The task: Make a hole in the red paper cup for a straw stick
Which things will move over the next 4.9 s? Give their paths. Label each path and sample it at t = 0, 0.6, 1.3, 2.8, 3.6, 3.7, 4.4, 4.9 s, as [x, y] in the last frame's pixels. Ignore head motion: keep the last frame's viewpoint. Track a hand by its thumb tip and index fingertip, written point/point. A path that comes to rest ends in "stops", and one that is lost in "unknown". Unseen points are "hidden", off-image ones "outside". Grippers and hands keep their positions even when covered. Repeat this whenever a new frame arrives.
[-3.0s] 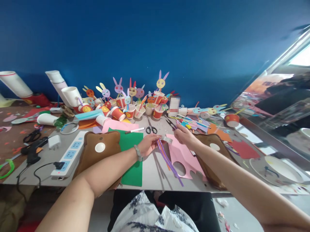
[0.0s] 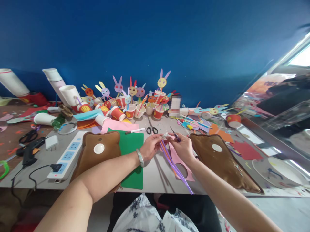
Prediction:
bunch of purple and orange straws: [173, 165] [172, 163] [167, 172] [171, 174] [172, 169] [172, 167] [170, 156] [170, 155]
small dark thread snips: [175, 135] [172, 132] [173, 133] [176, 128] [176, 124] [178, 122] [170, 134] [169, 133]
small roll of clear tape: [166, 137] [165, 135] [168, 138] [168, 136] [167, 133] [170, 131] [176, 129] [181, 128]
left hand: [166, 137]/[163, 138] [166, 138]/[163, 140] [172, 148]/[169, 149] [172, 148]/[170, 148] [168, 140]/[166, 144] [168, 139]/[165, 143] [164, 136]/[161, 138] [161, 133]/[161, 134]
right hand: [167, 136]/[167, 135] [168, 135]/[168, 137] [169, 135]/[171, 138] [169, 135]/[176, 136] [165, 133]/[175, 132] [167, 129]/[177, 129] [166, 134]/[167, 133] [161, 139]/[158, 137]

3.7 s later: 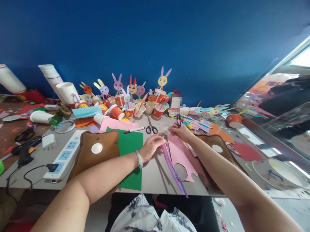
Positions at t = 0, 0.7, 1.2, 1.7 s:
bunch of purple and orange straws: [171, 168] [170, 157] [169, 155] [163, 146]
small dark thread snips: [179, 121] [170, 134] stops
small roll of clear tape: [170, 131] [176, 129] [181, 127] [181, 127]
left hand: [168, 139]/[165, 143] [164, 136]/[160, 138] [161, 132]/[161, 134] [163, 135]/[161, 137]
right hand: [167, 129]/[177, 129] [166, 134]/[167, 133] [160, 138]/[158, 136] [161, 141]/[156, 135]

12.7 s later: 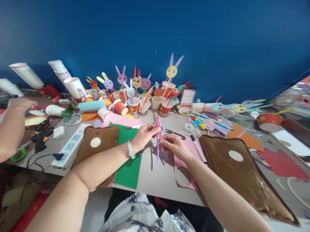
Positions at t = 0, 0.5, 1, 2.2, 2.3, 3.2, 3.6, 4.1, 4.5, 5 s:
bunch of purple and orange straws: [160, 139] [161, 138] [157, 142] [159, 148] [157, 144] [161, 140] [159, 135] [159, 132] [156, 129] [154, 127]
left hand: [162, 128]/[158, 133] [166, 133]/[160, 136] [162, 127]/[163, 132] [167, 133]/[166, 139] [163, 128]/[163, 133] [166, 133]/[161, 138] [165, 132]/[159, 136] [166, 133]/[161, 137] [162, 128]/[158, 132] [160, 126]/[157, 131]
right hand: [158, 140]/[162, 145] [162, 137]/[162, 144] [157, 144]/[159, 152] [166, 135]/[163, 126] [165, 134]/[160, 132] [159, 142]/[161, 150] [157, 143]/[161, 149] [158, 142]/[158, 148] [159, 142]/[161, 147] [162, 138]/[162, 138]

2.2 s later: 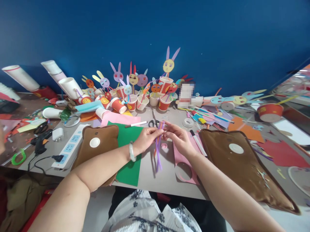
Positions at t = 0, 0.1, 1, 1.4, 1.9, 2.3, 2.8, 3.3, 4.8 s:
bunch of purple and orange straws: [159, 145] [157, 141] [160, 136] [158, 132] [158, 129] [154, 126] [153, 124] [152, 123] [151, 119]
left hand: [165, 129]/[165, 136] [161, 125]/[162, 129] [164, 129]/[160, 135] [163, 128]/[158, 133] [165, 129]/[160, 134] [160, 124]/[157, 129] [158, 123]/[156, 128] [157, 121]/[155, 126] [160, 126]/[157, 130]
right hand: [165, 131]/[161, 123] [163, 130]/[159, 128] [158, 138]/[161, 146] [157, 140]/[160, 146] [157, 139]/[157, 144] [158, 139]/[160, 143] [161, 134]/[161, 135] [161, 134]/[161, 136] [178, 132]/[178, 129]

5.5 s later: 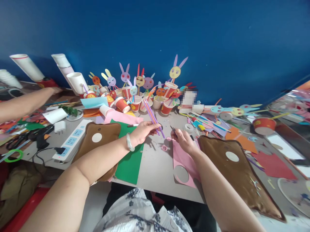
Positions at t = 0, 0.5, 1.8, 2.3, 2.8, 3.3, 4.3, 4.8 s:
bunch of purple and orange straws: [154, 119] [158, 122] [160, 124] [160, 124] [159, 122] [157, 120] [172, 132] [173, 128]
left hand: [162, 124]/[160, 127] [165, 131]/[160, 135] [167, 135]/[161, 137] [167, 135]/[161, 137] [167, 133]/[161, 136] [165, 132]/[161, 134] [170, 148]/[166, 151] [167, 145]/[166, 148]
right hand: [174, 128]/[174, 139] [169, 143]/[167, 150] [163, 145]/[164, 151] [164, 143]/[165, 149] [163, 142]/[167, 149] [175, 133]/[176, 134] [169, 131]/[167, 136] [168, 131]/[169, 135]

